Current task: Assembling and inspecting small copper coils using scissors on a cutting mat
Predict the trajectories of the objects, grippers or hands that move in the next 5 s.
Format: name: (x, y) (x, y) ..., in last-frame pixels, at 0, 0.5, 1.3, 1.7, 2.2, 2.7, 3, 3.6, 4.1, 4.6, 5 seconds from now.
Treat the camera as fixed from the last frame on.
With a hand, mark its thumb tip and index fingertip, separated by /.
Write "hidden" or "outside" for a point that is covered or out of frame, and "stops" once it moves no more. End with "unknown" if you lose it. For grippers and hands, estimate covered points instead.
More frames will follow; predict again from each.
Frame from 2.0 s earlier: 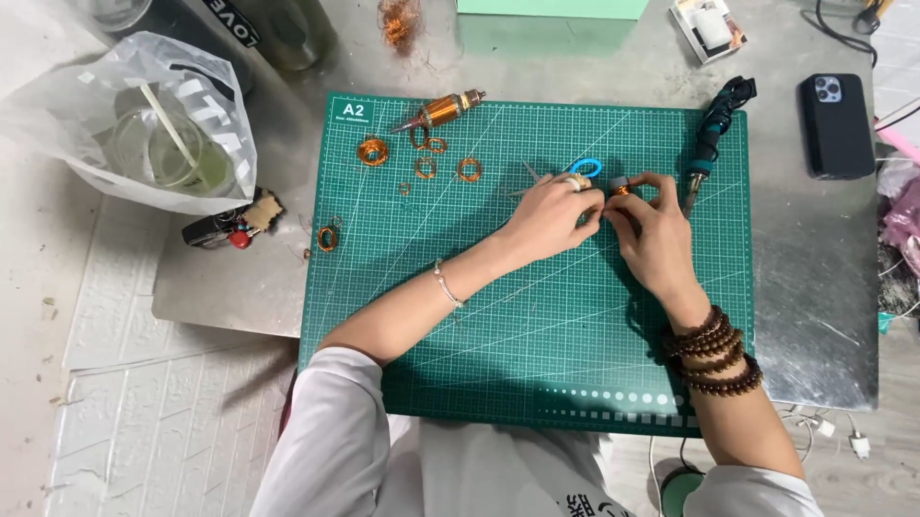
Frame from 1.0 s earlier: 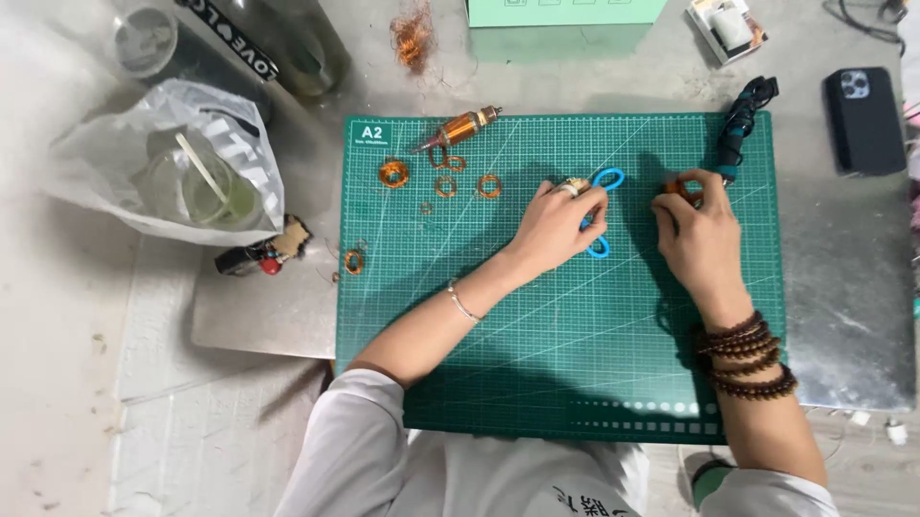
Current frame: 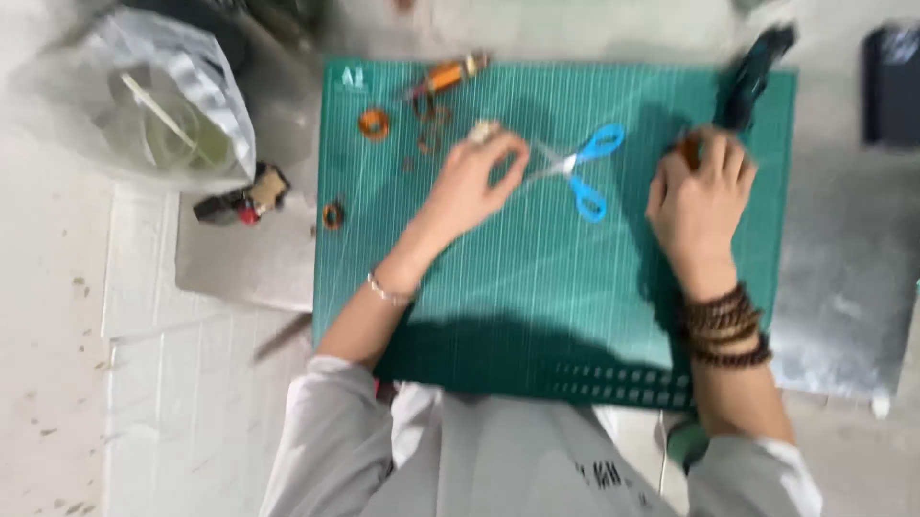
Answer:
gray tube wound with copper wire: (693, 148) (667, 150) (623, 153) stops
small thin copper wire ring: hidden hidden hidden (508, 213) (508, 213) (508, 213) (508, 213) (460, 242) (412, 248) (381, 190) (359, 148)
thin strand of copper wire: hidden hidden hidden hidden (610, 191) (602, 190) (591, 190) (585, 194) (595, 183) (589, 183) (568, 187)
left hand: (524, 153)/(526, 152) (521, 166)/(524, 158) (494, 149)/(502, 139) (502, 148)/(508, 147) (496, 140)/(501, 143) (495, 137)/(497, 126) (490, 197)/(500, 156) (456, 249)/(459, 245) (418, 255)/(415, 251) (358, 168)/(351, 166) (465, 180)/(471, 168)
right hand: (668, 159)/(673, 172) (640, 172)/(628, 139) (569, 194)/(566, 197) (606, 186)/(610, 208) (645, 168)/(645, 187) (627, 175)/(627, 192) (611, 183)/(616, 197) (583, 191)/(584, 193) (595, 177)/(594, 181) (591, 180)/(590, 183) (569, 192)/(567, 190)

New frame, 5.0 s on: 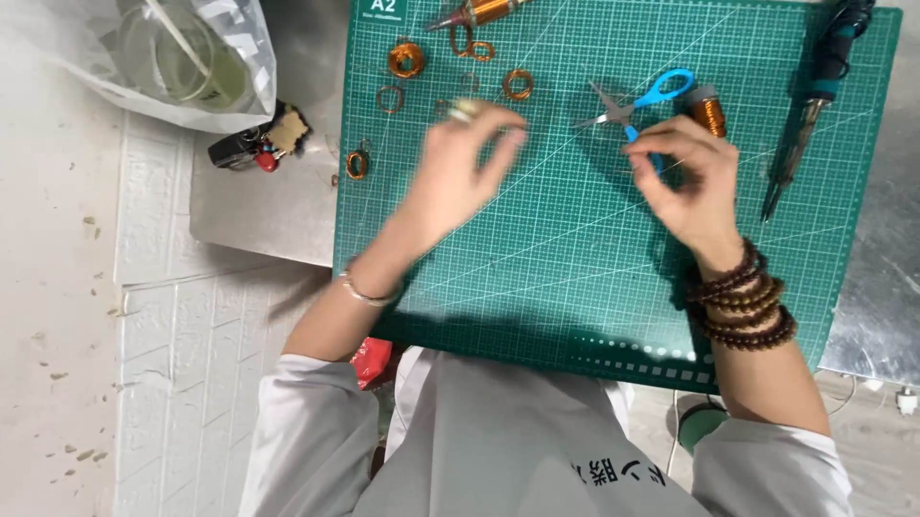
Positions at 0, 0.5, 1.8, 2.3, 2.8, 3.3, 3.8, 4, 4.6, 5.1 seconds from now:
thin strand of copper wire: (628, 149) (619, 145) (594, 139) (620, 139) (608, 154) (612, 151) (615, 149) (618, 154) (623, 161) (629, 164)
left hand: (512, 135)/(519, 122) (593, 167)/(610, 144) (546, 164)/(573, 144) (605, 154)/(616, 141) (600, 164)/(607, 156) (596, 163)/(607, 157) (604, 156)/(613, 153) (604, 154)/(614, 149) (618, 171)/(625, 145) (611, 164)/(632, 149)
right hand: (629, 155)/(626, 152) (635, 151)/(633, 116) (619, 138)/(618, 136) (629, 138)/(624, 139) (616, 151)/(613, 151) (624, 146)/(621, 146) (621, 153)/(619, 147) (630, 147)/(630, 148) (641, 156)/(641, 155) (636, 161)/(636, 159)

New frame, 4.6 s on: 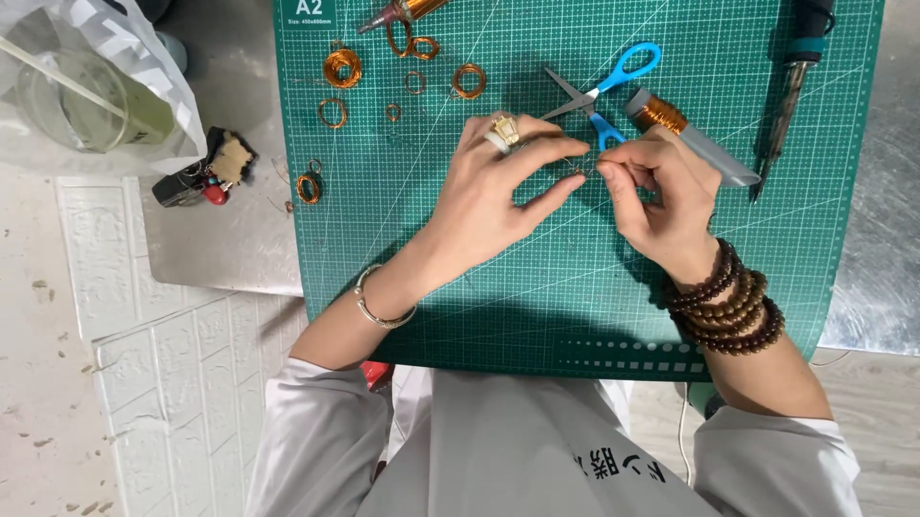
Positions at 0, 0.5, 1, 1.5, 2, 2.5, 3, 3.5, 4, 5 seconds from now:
left hand: (579, 180)/(582, 152) (571, 172)/(591, 156) (581, 166)/(599, 147) (573, 172)/(600, 170) (576, 183)/(567, 184) (562, 158)/(571, 152) (568, 167)/(576, 158) (567, 170)/(577, 158) (570, 173)/(584, 162) (570, 179)/(586, 169)
right hand: (605, 156)/(605, 155) (599, 163)/(599, 161) (596, 160)/(593, 157) (596, 156)/(589, 160) (589, 173)/(593, 175) (598, 158)/(599, 157) (591, 167)/(596, 162) (591, 167)/(591, 165) (596, 157)/(595, 157) (595, 172)/(595, 166)

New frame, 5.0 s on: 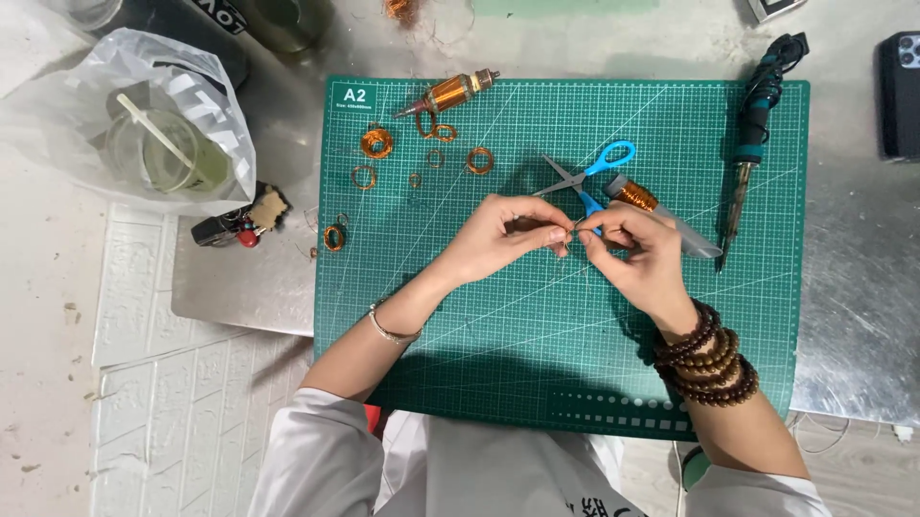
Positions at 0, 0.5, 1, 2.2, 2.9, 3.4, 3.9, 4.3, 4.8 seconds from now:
thin strand of copper wire: (572, 233) (571, 233) (569, 228) (560, 209) (490, 207) (484, 245) (580, 229) (577, 232) (569, 226)
left hand: (561, 239)/(574, 231) (560, 240)/(573, 229) (554, 231)/(566, 223) (500, 192)/(502, 189) (279, 217)/(275, 211) (276, 241)/(312, 237) (426, 246)/(434, 230) (530, 231)/(540, 218) (522, 218)/(528, 224)
right hand: (582, 235)/(581, 230) (577, 237)/(579, 233) (576, 238)/(576, 235) (611, 214)/(613, 221) (611, 212)/(611, 208) (601, 221)/(603, 218) (600, 222)/(601, 223) (597, 225)/(600, 226) (595, 229)/(596, 232)

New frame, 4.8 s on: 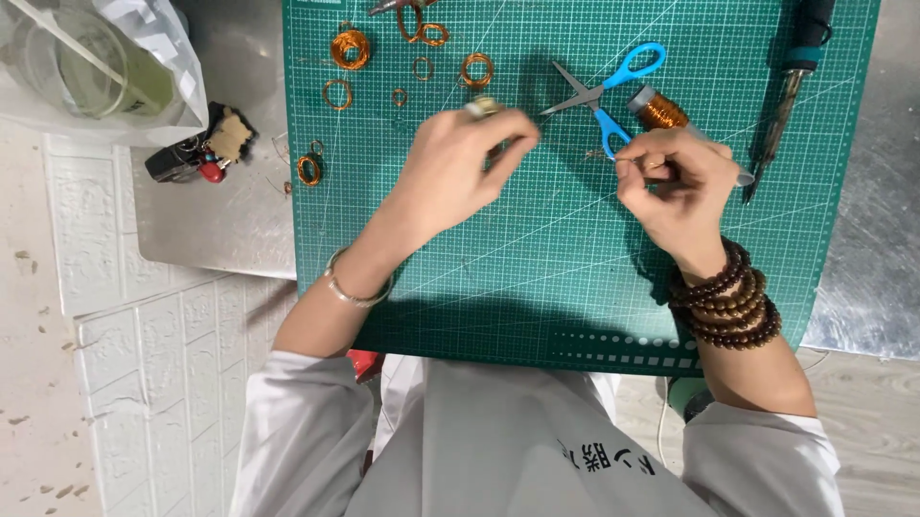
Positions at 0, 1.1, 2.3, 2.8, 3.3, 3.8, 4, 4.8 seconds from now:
thin strand of copper wire: (586, 152) (596, 172) (525, 159) (582, 243) (595, 244) (601, 247) (582, 230) (621, 138)
left hand: (531, 144)/(538, 151) (577, 186)/(578, 168) (500, 173)/(500, 161) (551, 248)/(559, 240) (570, 260)/(578, 248) (569, 259)/(577, 251) (561, 236)/(575, 226) (612, 161)/(612, 155)
right hand: (617, 156)/(618, 159) (608, 167)/(613, 172) (671, 154)/(661, 107) (605, 244)/(606, 235) (619, 255)/(615, 242) (607, 244)/(637, 218) (684, 376)/(696, 306) (639, 128)/(635, 115)

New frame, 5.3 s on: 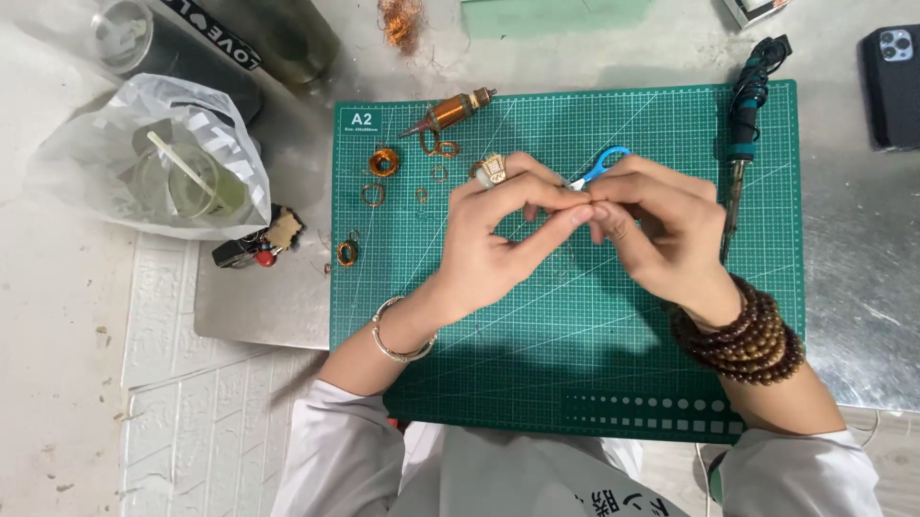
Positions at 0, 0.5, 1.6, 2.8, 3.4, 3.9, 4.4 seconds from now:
thin strand of copper wire: (594, 205) (581, 189) (587, 210) (575, 203) (578, 193) stops
left hand: (582, 210)/(582, 202) (573, 190)/(564, 187) (577, 216)/(583, 199) (560, 203)/(561, 202) (550, 201)/(566, 187) (559, 202)/(572, 184) (572, 196)/(569, 181)
right hand: (592, 203)/(585, 199) (588, 203)/(584, 162) (587, 222)/(590, 188) (582, 212)/(580, 198) (581, 200)/(578, 192) stops

